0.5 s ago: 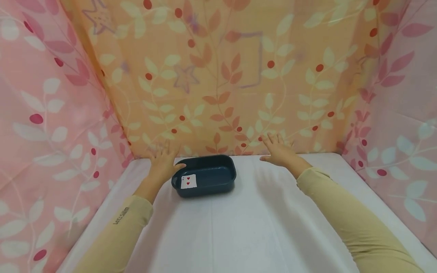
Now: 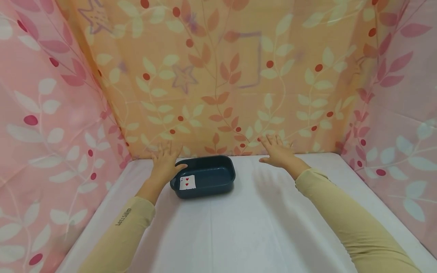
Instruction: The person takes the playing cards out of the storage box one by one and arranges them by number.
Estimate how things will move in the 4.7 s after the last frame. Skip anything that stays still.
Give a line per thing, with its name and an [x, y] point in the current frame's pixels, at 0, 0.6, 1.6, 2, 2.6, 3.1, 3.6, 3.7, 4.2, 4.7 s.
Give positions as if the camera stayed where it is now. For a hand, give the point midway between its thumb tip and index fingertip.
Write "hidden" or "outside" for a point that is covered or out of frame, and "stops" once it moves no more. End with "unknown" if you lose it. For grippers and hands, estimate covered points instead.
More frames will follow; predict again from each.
left hand: [183, 154] [180, 158] [165, 173] [165, 175] stops

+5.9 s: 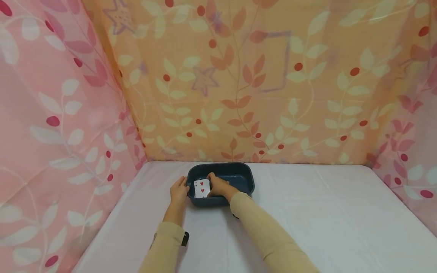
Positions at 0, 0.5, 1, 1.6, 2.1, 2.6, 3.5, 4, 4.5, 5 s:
three of hearts playing card: [202, 190] [202, 186] [212, 182] [228, 180] [241, 179] [250, 176] [263, 174] [268, 175] [269, 177] [267, 179]
right hand: [205, 189] [205, 181] [216, 177] [233, 175] [246, 173] [256, 171] [270, 169] [274, 173] [277, 177] [274, 179]

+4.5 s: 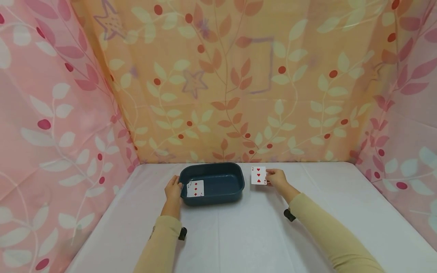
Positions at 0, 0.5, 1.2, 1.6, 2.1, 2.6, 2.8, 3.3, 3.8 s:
right hand: [266, 175] [264, 177] [263, 178] [265, 176] [267, 175] [263, 172] [260, 172] [248, 172] [237, 174]

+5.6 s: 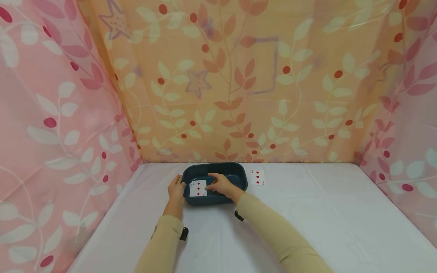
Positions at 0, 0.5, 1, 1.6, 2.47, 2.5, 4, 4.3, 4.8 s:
three of diamonds playing card: [199, 188] [199, 188] [198, 189] [198, 190] [200, 189] [200, 189] [243, 180] [252, 179] [269, 178]
right hand: [205, 181] [201, 185] [201, 188] [202, 190] [204, 189] [204, 189] [249, 173] [258, 172] [276, 172]

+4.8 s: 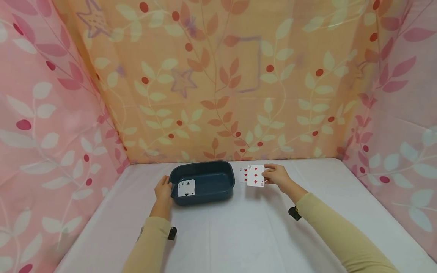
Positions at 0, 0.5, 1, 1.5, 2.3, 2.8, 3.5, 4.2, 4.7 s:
three of diamonds playing card: [256, 175] [265, 175] [269, 175] [268, 176] stops
right hand: [263, 170] [272, 171] [276, 172] [275, 173] [276, 172] [277, 171] [258, 165] [233, 169] [219, 173]

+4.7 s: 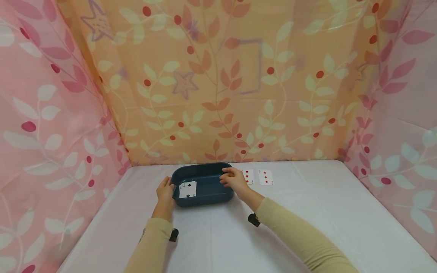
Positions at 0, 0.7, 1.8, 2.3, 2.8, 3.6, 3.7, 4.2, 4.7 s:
two of clubs playing card: [188, 190] [188, 190] [188, 191] [189, 192] [190, 189] [200, 178] [205, 178] [217, 178] [226, 180]
right hand: [220, 174] [202, 179] [190, 189] [193, 192] [194, 188] [206, 174] [210, 173] [222, 173] [233, 175]

